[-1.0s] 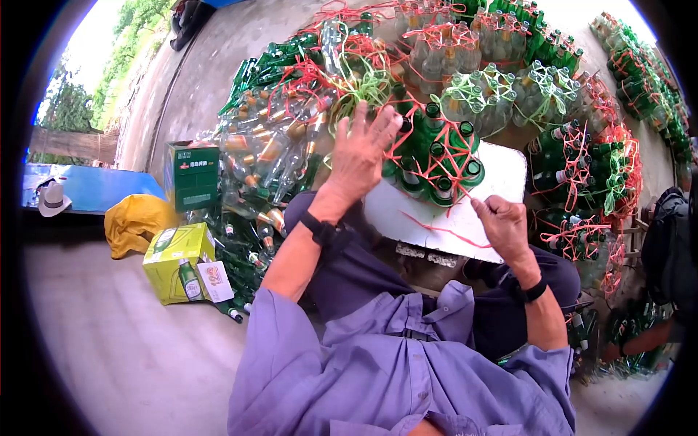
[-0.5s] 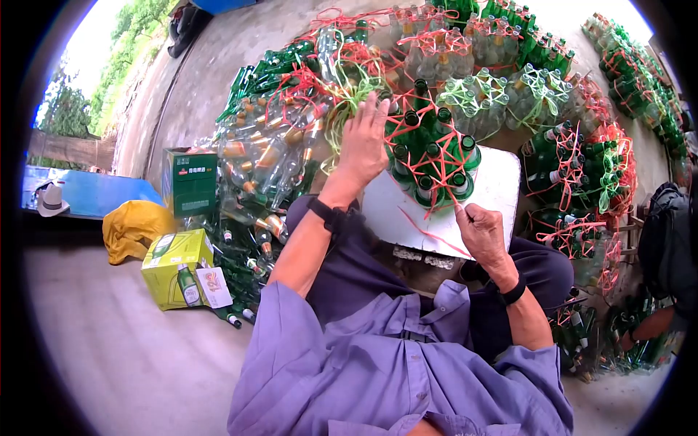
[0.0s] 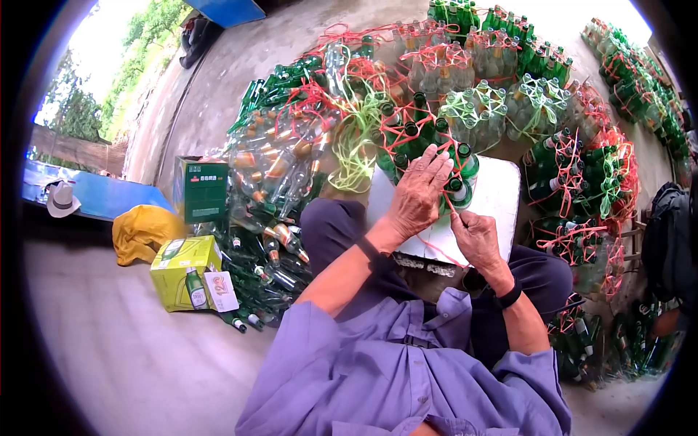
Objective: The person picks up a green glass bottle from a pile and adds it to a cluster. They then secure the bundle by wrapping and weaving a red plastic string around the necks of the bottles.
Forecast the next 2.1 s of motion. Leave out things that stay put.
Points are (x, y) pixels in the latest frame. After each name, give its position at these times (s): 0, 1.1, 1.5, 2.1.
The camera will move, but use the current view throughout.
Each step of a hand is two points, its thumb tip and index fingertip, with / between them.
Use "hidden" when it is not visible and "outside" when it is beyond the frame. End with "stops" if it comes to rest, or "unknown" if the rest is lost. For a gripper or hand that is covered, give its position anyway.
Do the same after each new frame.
left hand: (435, 189)/(451, 158) (436, 200)/(444, 181) (443, 203)/(443, 190) (439, 195)/(436, 182)
right hand: (454, 213)/(462, 227) (454, 219)/(457, 237) (447, 223)/(452, 242) (448, 221)/(445, 239)

